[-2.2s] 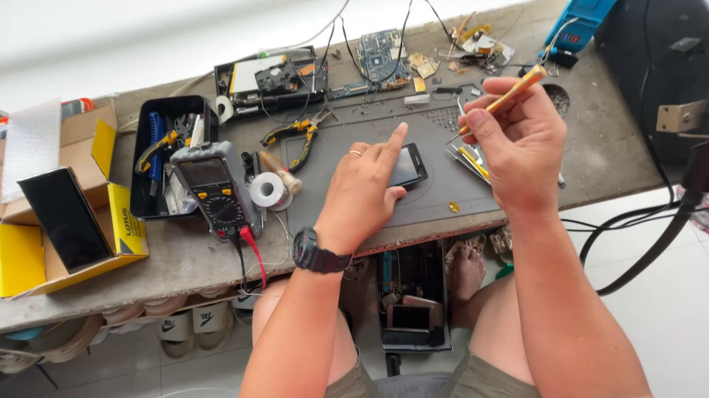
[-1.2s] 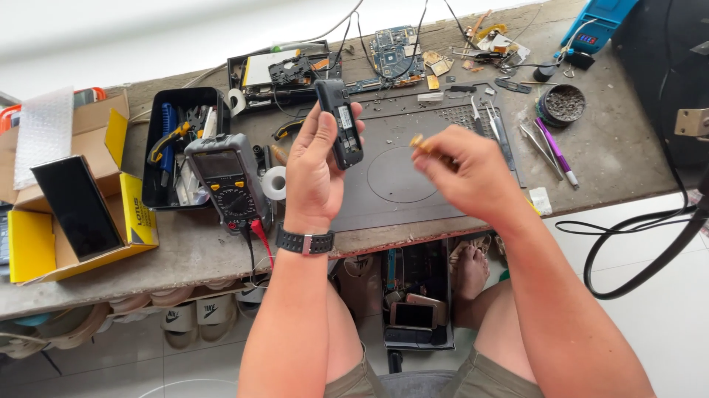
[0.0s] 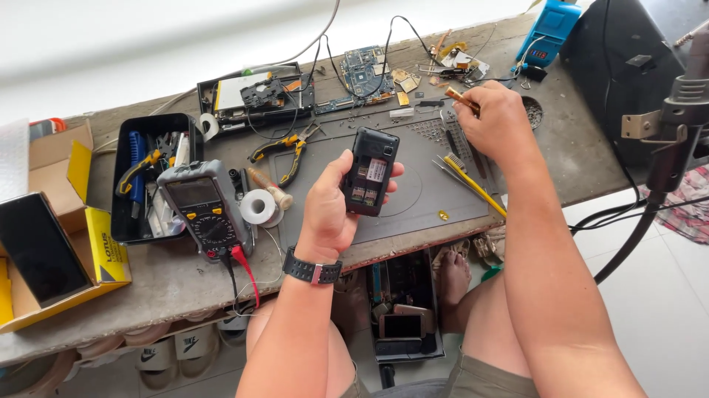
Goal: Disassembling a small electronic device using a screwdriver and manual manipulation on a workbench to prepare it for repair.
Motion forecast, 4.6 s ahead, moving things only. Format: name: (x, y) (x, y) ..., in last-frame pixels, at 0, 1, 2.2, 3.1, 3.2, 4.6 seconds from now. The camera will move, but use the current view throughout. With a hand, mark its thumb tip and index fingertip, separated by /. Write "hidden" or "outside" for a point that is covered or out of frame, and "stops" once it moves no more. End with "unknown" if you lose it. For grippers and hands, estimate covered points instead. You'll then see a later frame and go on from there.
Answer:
small black phone body with green circuit board: (370, 171) (389, 186) (341, 149) (340, 151) (340, 151) (346, 154)
black plastic rear frame of the phone: (370, 171) (389, 186) (341, 149) (340, 151) (340, 151) (346, 154)
gold precision screwdriver: (465, 101) (496, 107) (414, 144) (399, 158) (395, 160) (401, 147)
left hand: (349, 151)/(383, 155) (389, 176)/(399, 167) (315, 139)/(348, 136) (319, 142)/(346, 139) (317, 142)/(343, 140) (324, 145)/(347, 145)
right hand: (460, 107)/(460, 106) (491, 102)/(488, 104) (416, 139)/(408, 127) (382, 168)/(385, 150) (381, 171)/(380, 139) (370, 175)/(380, 142)

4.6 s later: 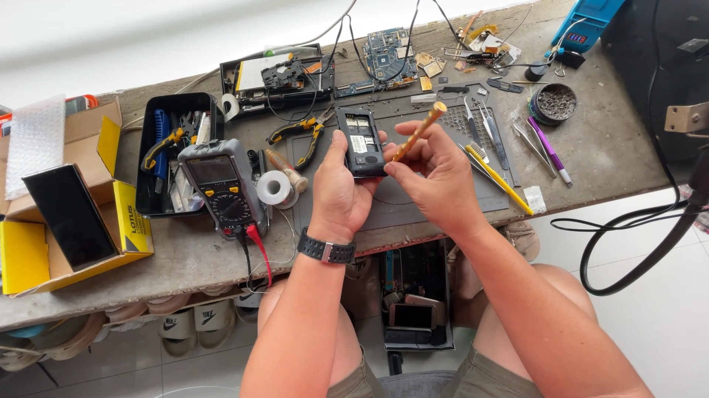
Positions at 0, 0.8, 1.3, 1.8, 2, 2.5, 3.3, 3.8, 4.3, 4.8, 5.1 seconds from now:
small black phone body with green circuit board: (361, 142) (359, 141) (352, 141) (364, 147) (366, 144) (367, 139) (391, 151) stops
black plastic rear frame of the phone: (361, 142) (359, 141) (352, 141) (364, 147) (366, 144) (367, 139) (396, 150) (392, 144) (387, 150) (390, 150) (392, 148)
gold precision screwdriver: (415, 135) (429, 131) (416, 161) (422, 184) stops
left hand: (338, 131)/(363, 132) (338, 131)/(363, 131) (330, 131)/(354, 129) (341, 138)/(367, 136) (341, 136)/(369, 133) (347, 129)/(369, 119) (396, 154)/(381, 119) (397, 146)/(371, 118) (397, 151)/(369, 125) (411, 185)/(374, 116) (410, 188)/(376, 118)
right hand: (384, 164)/(396, 130) (394, 160)/(406, 123) (433, 185)/(429, 173) outside outside (376, 157)/(366, 149) (399, 190)/(386, 163) (409, 188)/(391, 150) (405, 191)/(393, 148) (409, 187)/(391, 148) (414, 186)/(395, 155)

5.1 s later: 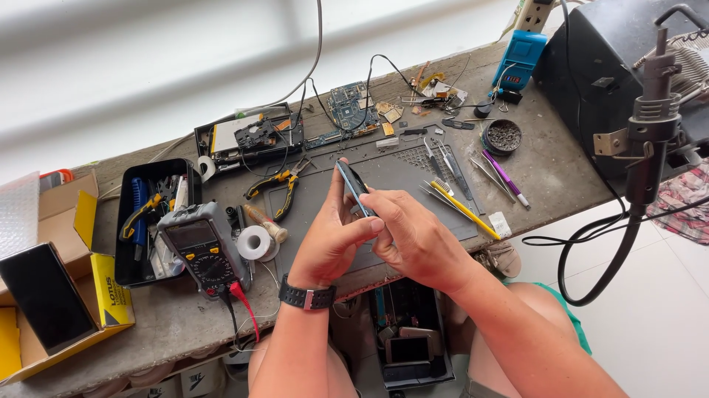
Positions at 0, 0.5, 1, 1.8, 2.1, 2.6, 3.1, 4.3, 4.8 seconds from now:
small black phone body with green circuit board: (354, 191) (363, 197) (388, 202) (387, 200) (384, 194) (346, 189) (373, 195) (360, 196) (371, 196)
black plastic rear frame of the phone: (359, 189) (367, 196) hidden hidden (389, 190) (350, 187) (375, 192) (364, 194) (375, 194)
left hand: (380, 224)/(343, 162) (388, 234)/(337, 158) (378, 239)/(391, 166) (369, 232)/(394, 174) (382, 230)/(372, 156) (364, 223)/(327, 151) (360, 197)/(362, 164) (378, 213)/(341, 163) (398, 218)/(342, 164)
right hand: (383, 223)/(360, 197) (391, 213)/(373, 186) (412, 188)/(408, 175) (417, 196)/(410, 198) (403, 199)/(405, 194) (500, 99)/(506, 84) (395, 214)/(376, 199) (395, 225)/(372, 195) (405, 219)/(375, 188)

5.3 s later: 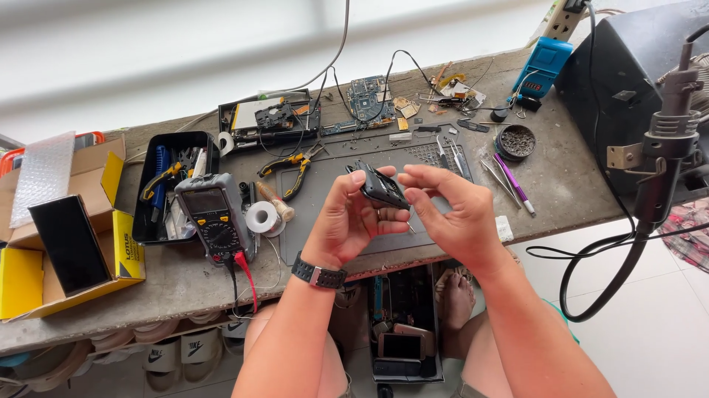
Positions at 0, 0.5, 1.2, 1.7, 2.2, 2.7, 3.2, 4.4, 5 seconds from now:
small black phone body with green circuit board: (379, 187) (380, 190) (377, 192) (375, 194) (379, 193) (384, 193) (385, 192) (370, 186) (392, 192)
left hand: (357, 175)/(393, 169) (384, 190)/(395, 173) (341, 174)/(409, 163) (335, 167)/(406, 160) (339, 163)/(410, 159) (348, 170)/(405, 176) (356, 170)/(411, 167) (324, 164)/(396, 156) (361, 206)/(401, 154)
right hand: (409, 192)/(408, 170) (399, 205)/(392, 200) (402, 200)/(402, 190) (383, 218)/(390, 197) (380, 218)/(394, 172) (384, 218)/(392, 174) (387, 218)/(402, 156) (414, 196)/(412, 170) (424, 183)/(423, 164)

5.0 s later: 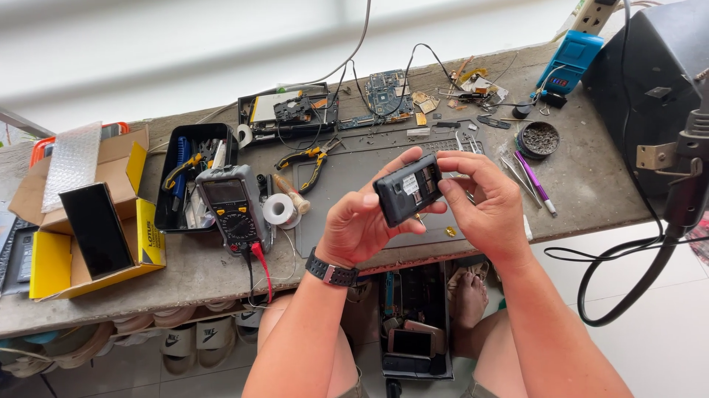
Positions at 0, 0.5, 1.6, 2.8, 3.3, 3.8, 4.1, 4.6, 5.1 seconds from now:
small black phone body with green circuit board: (409, 189) (417, 189) (393, 182) (379, 181) (384, 188) (378, 174) (385, 174) (379, 182) (376, 177)
black plastic rear frame of the phone: (409, 189) (421, 189) (400, 179) (385, 179) (391, 175) (382, 171) (390, 169) (389, 172) (416, 156)
left hand: (377, 202)/(419, 151) (415, 210)/(411, 148) (402, 201)/(375, 144) (373, 183)/(375, 149) (373, 183)/(383, 146) (373, 170)/(358, 130) (380, 180)/(365, 129) (360, 167)/(363, 131) (352, 161)/(364, 131)
right hand: (442, 181)/(441, 161) (427, 185)/(425, 172) (417, 205)/(409, 186) (411, 205)/(405, 204) (418, 194)/(405, 184) (395, 207)/(406, 176) (390, 209)/(409, 172) (394, 213)/(411, 171) (430, 191)/(428, 165)

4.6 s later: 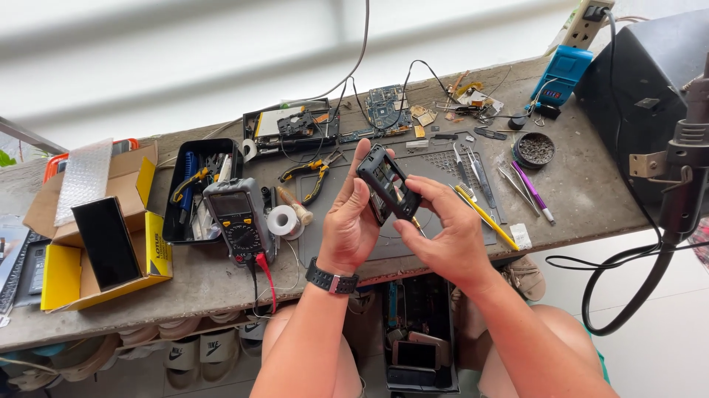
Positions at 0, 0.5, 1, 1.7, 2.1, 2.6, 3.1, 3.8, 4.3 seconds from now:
small black phone body with green circuit board: (379, 192) (373, 188) (364, 189) (355, 190) (355, 191) (354, 191) (353, 192) (348, 196) (330, 211)
black plastic rear frame of the phone: (389, 182) (415, 167) (418, 167) (413, 170) (412, 173) (412, 172) (414, 173) (416, 171) (401, 186)
left hand: (360, 178)/(363, 144) (353, 173)/(365, 144) (339, 168)/(360, 144) (332, 168)/(355, 145) (332, 168)/(353, 146) (332, 168)/(353, 146) (332, 167)/(356, 146) (350, 200)/(339, 173) (372, 180)/(379, 173)
right hand: (395, 223)/(410, 182) (428, 201)/(426, 175) (448, 182)/(426, 176) (429, 191)/(414, 183) (427, 194)/(415, 187) (425, 195)/(417, 182) (423, 198)/(417, 182) (426, 195)/(421, 182) (416, 211)/(410, 196)

